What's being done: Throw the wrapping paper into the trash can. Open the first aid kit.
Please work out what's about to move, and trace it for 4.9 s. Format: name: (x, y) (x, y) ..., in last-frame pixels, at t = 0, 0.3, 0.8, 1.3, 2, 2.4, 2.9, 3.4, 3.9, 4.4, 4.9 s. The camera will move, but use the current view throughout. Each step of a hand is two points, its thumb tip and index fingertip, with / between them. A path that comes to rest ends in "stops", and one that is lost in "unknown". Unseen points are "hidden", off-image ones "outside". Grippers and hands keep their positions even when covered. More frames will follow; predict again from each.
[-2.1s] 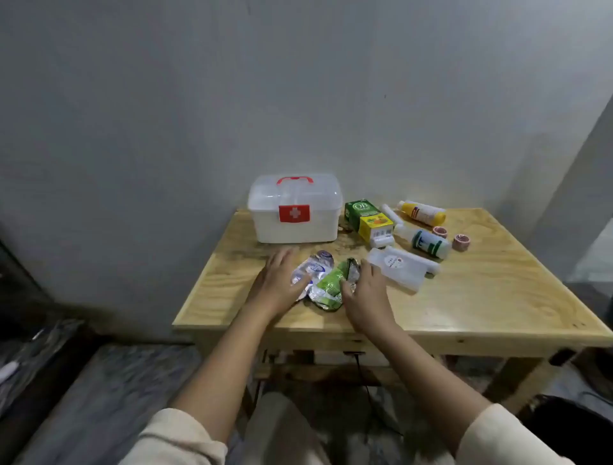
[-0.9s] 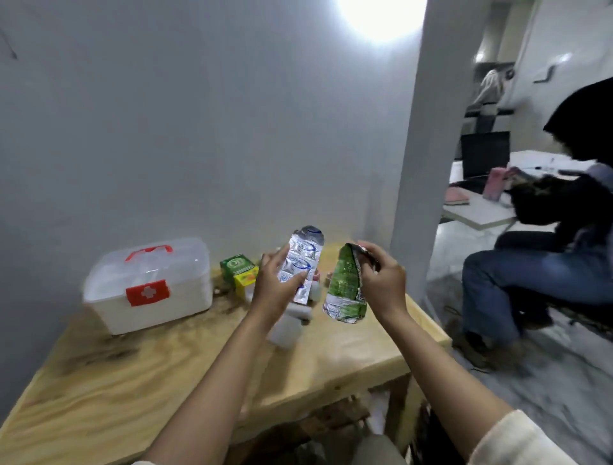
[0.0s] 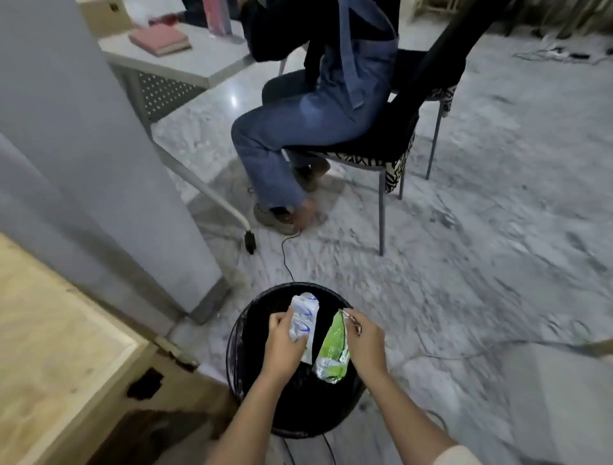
white and blue foil wrapper: (304, 322) (292, 347) (294, 370) (294, 370) hidden hidden hidden hidden hidden hidden hidden
green foil wrapper: (333, 349) (322, 365) (314, 368) (314, 368) hidden hidden hidden hidden hidden hidden hidden
left hand: (302, 338)/(293, 308) (288, 355)/(287, 325) (290, 339)/(278, 323) (289, 266)/(277, 241) unknown
right hand: (345, 320)/(341, 312) (331, 334)/(330, 325) (324, 338)/(327, 321) (329, 258)/(328, 235) unknown

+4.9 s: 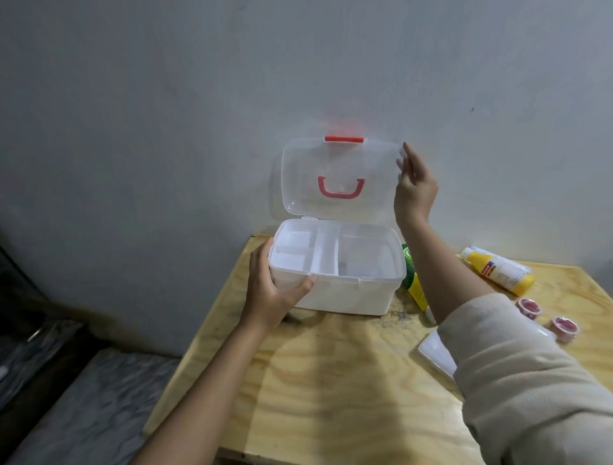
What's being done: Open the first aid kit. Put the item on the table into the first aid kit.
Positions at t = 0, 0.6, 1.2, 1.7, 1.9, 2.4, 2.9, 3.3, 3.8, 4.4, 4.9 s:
green and yellow medicine box: (414, 280) (414, 280) (437, 273) (406, 248) (392, 248) (371, 256) (365, 260) (399, 286) stops
flat clear plastic case with round label: (440, 353) (440, 353) (440, 353) (440, 353) (440, 353) (440, 353) (440, 353) (440, 353) (460, 360) (443, 260) (359, 249)
left hand: (315, 277)/(283, 237) (329, 273)/(294, 240) (340, 271)/(293, 230) (338, 272)/(297, 231) (338, 271)/(299, 229) (338, 270)/(302, 228) (336, 270)/(298, 227) (339, 268)/(294, 230) (338, 268)/(287, 236) (338, 271)/(289, 237) (335, 269)/(296, 232)
right hand: (402, 165)/(400, 150) (417, 214)/(416, 204) (423, 281)/(448, 265) (406, 251)/(418, 213) (398, 250)/(402, 210) (371, 261)/(367, 222) (355, 269)/(358, 244) (410, 266)/(412, 244) (443, 373)/(461, 340) (429, 281)/(446, 246) (353, 268)/(357, 240)

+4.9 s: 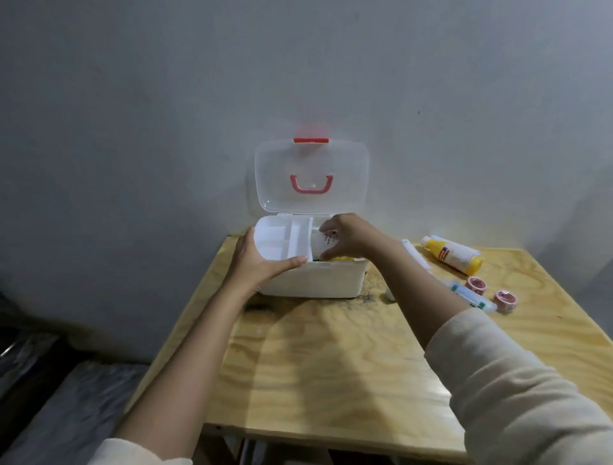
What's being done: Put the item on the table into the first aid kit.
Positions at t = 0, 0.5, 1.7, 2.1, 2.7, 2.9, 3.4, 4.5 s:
white bottle with green label: (469, 296) (469, 296) (469, 296) (448, 292) (409, 222) (355, 219) (321, 247) (323, 248)
yellow bottle with white cap: (453, 256) (453, 256) (453, 256) (453, 256) (453, 256) (453, 256) (453, 256) (443, 249)
right hand: (321, 258)/(324, 233) (339, 252)/(336, 240) (415, 251)/(415, 243) (429, 292)/(434, 289) (404, 199)/(410, 199) (352, 199)/(357, 194) (316, 243)/(325, 231) (451, 255)/(450, 248)

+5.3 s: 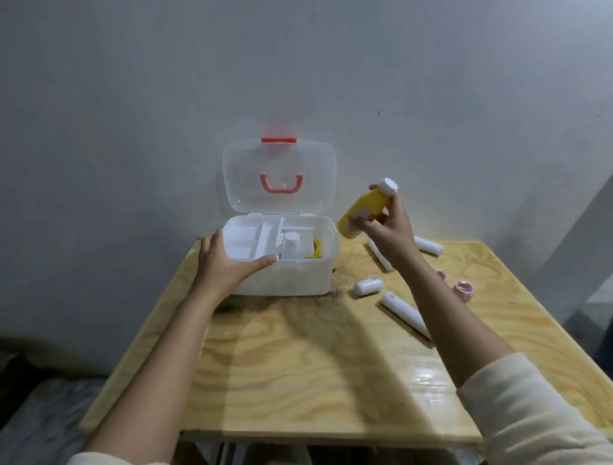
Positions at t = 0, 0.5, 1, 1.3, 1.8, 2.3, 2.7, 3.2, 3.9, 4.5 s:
yellow bottle with white cap: (365, 210) (315, 238) (309, 248) (311, 248) stops
white gauze roll: (427, 245) (427, 245) (427, 245) (427, 245) (427, 245) (427, 245) (400, 241) (361, 248) (325, 207) (323, 213)
white gauze roll: (380, 255) (380, 255) (380, 255) (380, 255) (380, 255) (380, 255) (380, 255) (355, 253) (321, 211) (319, 214)
right hand: (355, 218)/(368, 192) (302, 250)/(306, 227) (306, 252)/(310, 237) (304, 253)/(307, 239) (309, 245)/(308, 227) (386, 231)/(399, 225) (397, 241)/(410, 245) (358, 256)/(370, 251) (317, 212)/(322, 203) (317, 225)/(319, 219)

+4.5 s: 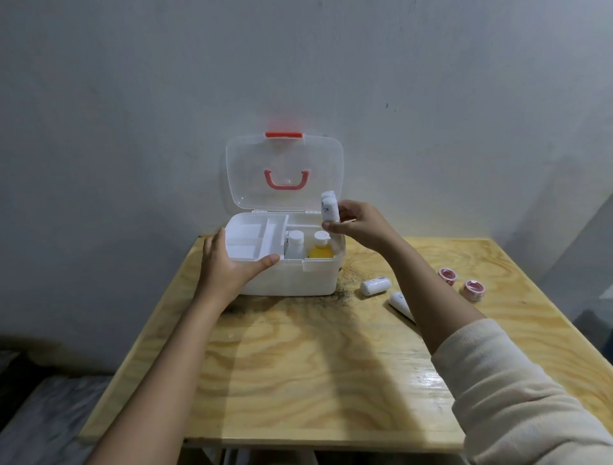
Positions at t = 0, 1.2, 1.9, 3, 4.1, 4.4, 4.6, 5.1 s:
white gauze roll: (332, 213) (334, 220) (315, 217) (328, 225) stops
white gauze roll: (328, 214) (323, 221) (311, 216) hidden hidden hidden hidden hidden
long white bandage roll: (403, 307) (403, 307) (403, 307) (403, 307) (393, 296) (391, 294) (394, 294) (297, 237)
short white bandage roll: (375, 286) (375, 286) (375, 286) (375, 286) (367, 284) (382, 281) (385, 280) (296, 203)
left hand: (275, 255)/(238, 223) (275, 255)/(239, 223) (276, 255)/(238, 223) (277, 255)/(239, 224) (284, 257)/(236, 231) (287, 257)/(237, 232) (286, 258)/(237, 232) (272, 263)/(242, 236)
right hand: (323, 223)/(325, 217) (322, 224)/(325, 218) (318, 217)/(311, 191) (328, 231)/(323, 223) (368, 286)/(365, 265) (384, 290)/(390, 268) (385, 289)/(391, 272) (290, 212)/(291, 200)

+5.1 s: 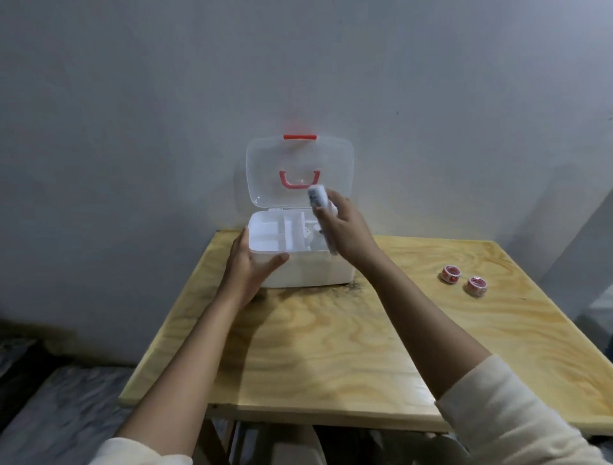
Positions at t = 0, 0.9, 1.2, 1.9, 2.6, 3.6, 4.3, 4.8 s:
long white bandage roll: (325, 219) (295, 219) (294, 219) (293, 226) (291, 233) stops
short white bandage roll: (316, 197) (285, 220) (284, 219) (273, 232) (266, 228) stops
red and white tape roll: (450, 274) (450, 274) (450, 274) (450, 274) (450, 274) (451, 272) (411, 253) (272, 192)
red and white tape roll: (476, 286) (476, 286) (476, 286) (476, 286) (476, 286) (470, 277) (419, 257) (285, 195)
left hand: (293, 251)/(264, 227) (278, 252)/(253, 225) (278, 253)/(253, 224) (279, 252)/(254, 226) (280, 251)/(253, 225) (287, 242)/(255, 220) (296, 248)/(272, 218) (294, 248)/(265, 213)
right hand: (311, 204)/(310, 194) (299, 213)/(301, 220) (302, 211)/(304, 215) (268, 235)/(272, 224) (287, 226)/(292, 227) (447, 272)/(463, 260) (407, 252)/(406, 240) (264, 196)/(262, 183)

